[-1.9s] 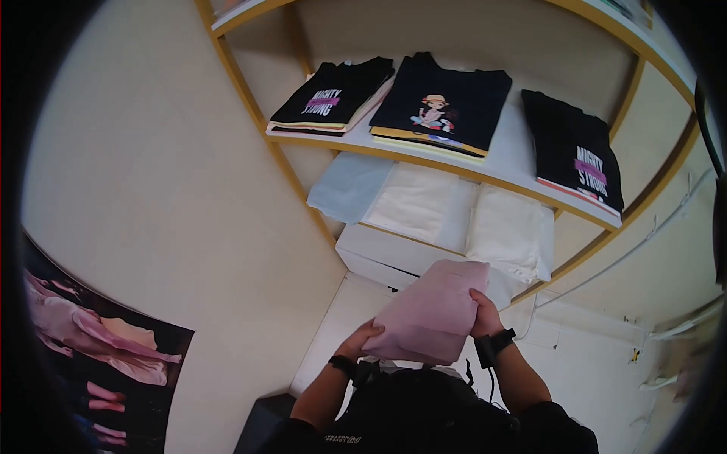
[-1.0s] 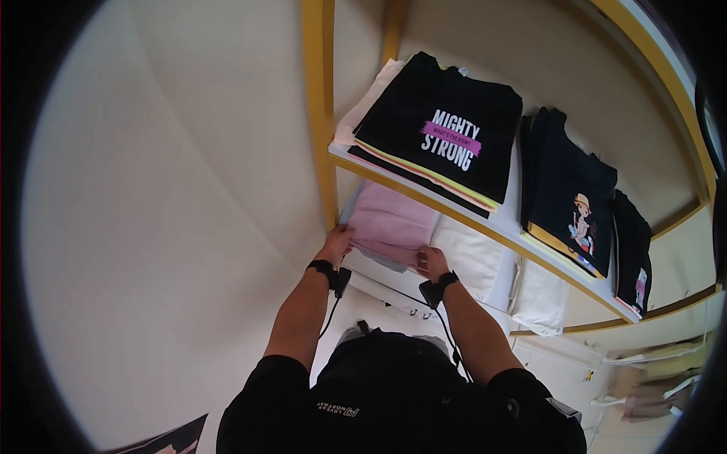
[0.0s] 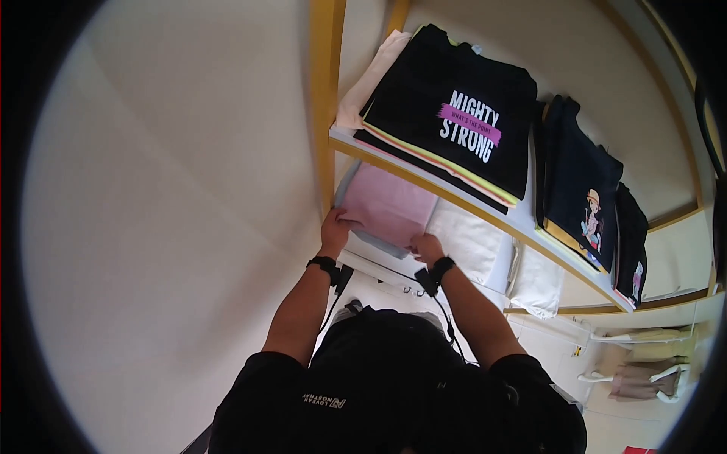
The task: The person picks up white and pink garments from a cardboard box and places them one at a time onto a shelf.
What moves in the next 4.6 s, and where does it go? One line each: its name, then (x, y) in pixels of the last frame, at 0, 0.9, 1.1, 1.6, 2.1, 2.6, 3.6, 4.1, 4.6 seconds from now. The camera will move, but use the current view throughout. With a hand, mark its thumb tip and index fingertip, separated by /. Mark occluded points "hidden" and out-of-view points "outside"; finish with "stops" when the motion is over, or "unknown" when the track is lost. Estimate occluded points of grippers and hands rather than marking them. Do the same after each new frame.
folded pink garment: (387, 207) (382, 194) (384, 190) (385, 198) (398, 208) stops
left hand: (345, 220)/(344, 211) (358, 228)/(353, 213) (370, 242)/(377, 220) (370, 246)/(380, 223) (398, 255)/(411, 225) (383, 337)/(384, 316) outside outside outside
right hand: (413, 234)/(414, 235) (395, 217)/(400, 191) (394, 224)/(398, 196) (416, 223)/(424, 200) (456, 377)/(461, 373) outside outside outside outside

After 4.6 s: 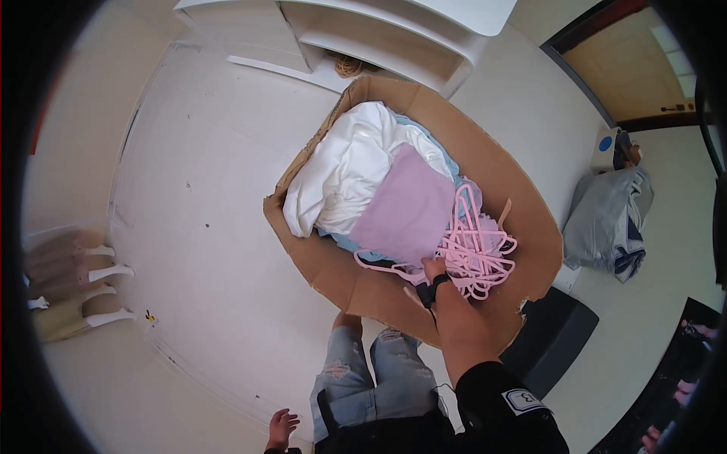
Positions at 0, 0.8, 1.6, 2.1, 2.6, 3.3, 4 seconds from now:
folded pink garment: (406, 209) (454, 238) outside outside outside outside outside
left hand: (289, 417)/(290, 412) (276, 384)/(278, 378) outside outside outside unknown
right hand: (422, 259)/(431, 258) (503, 276)/(499, 252) outside outside outside outside outside

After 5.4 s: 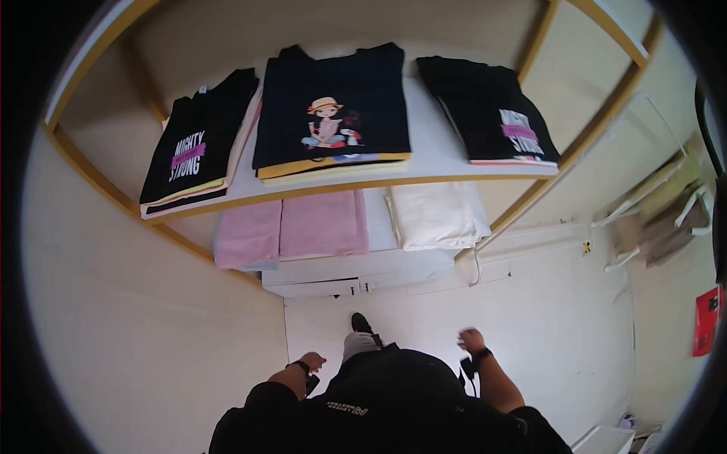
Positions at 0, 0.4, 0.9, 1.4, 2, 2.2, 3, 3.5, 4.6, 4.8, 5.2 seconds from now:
folded pink garment: outside outside outside outside outside outside outside outside (543, 340) (518, 317) (469, 278)
left hand: (326, 357)/(323, 362) (393, 375)/(389, 374) (476, 372)/(471, 370) (565, 405)/(561, 406) (568, 423)/(564, 421) (569, 428)/(564, 425) outside unknown
right hand: (459, 334)/(459, 334) (483, 442)/(482, 442) outside outside outside outside outside outside (569, 346)/(566, 341) (556, 331)/(550, 327) (522, 319)/(518, 303)

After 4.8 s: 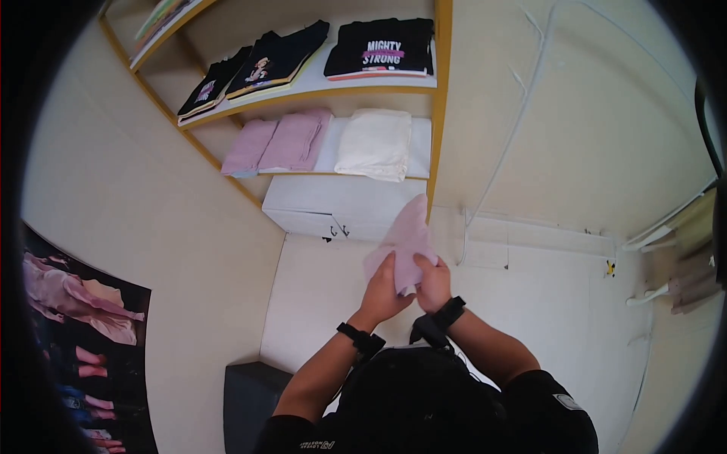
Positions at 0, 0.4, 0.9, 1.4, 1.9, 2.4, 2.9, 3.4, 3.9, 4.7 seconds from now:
folded pink garment: (403, 244) (359, 187) (357, 143) (374, 153) (373, 147) (373, 140) (365, 132) (361, 143) (354, 119) (365, 142)
left hand: (409, 288)/(396, 255) (325, 191)/(323, 182) (331, 130)/(338, 130) (362, 157)/(370, 162) (342, 143)/(337, 143) (344, 124)/(352, 128) (332, 110)/(342, 109) (323, 145)/(331, 145) (316, 112)/(325, 109) (344, 163)/(343, 146)
right hand: (419, 257)/(415, 251) (341, 200)/(342, 184) (369, 136)/(366, 137) (400, 131)/(415, 134) (388, 148)/(404, 150) (385, 152)/(389, 163) (387, 138)/(384, 142) (384, 147)/(383, 146) (390, 103)/(387, 96) (383, 149)/(397, 143)

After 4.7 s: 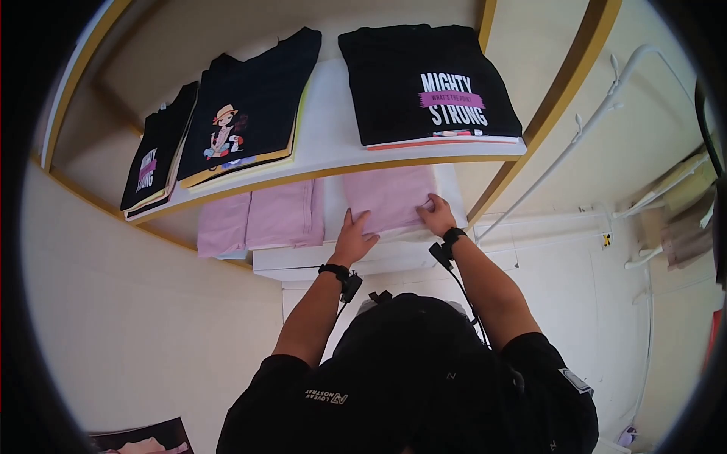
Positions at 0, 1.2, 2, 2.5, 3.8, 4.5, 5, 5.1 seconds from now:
left hand: (373, 236)/(367, 213) (340, 215)/(343, 197) (377, 234)/(371, 208) (385, 314)/(387, 313) (522, 422)/(519, 416) (545, 452)/(543, 447) outside (565, 453)/(562, 448)
right hand: (420, 210)/(430, 195) (419, 211)/(426, 211) (474, 321)/(480, 320) (462, 437)/(460, 437) outside outside outside outside

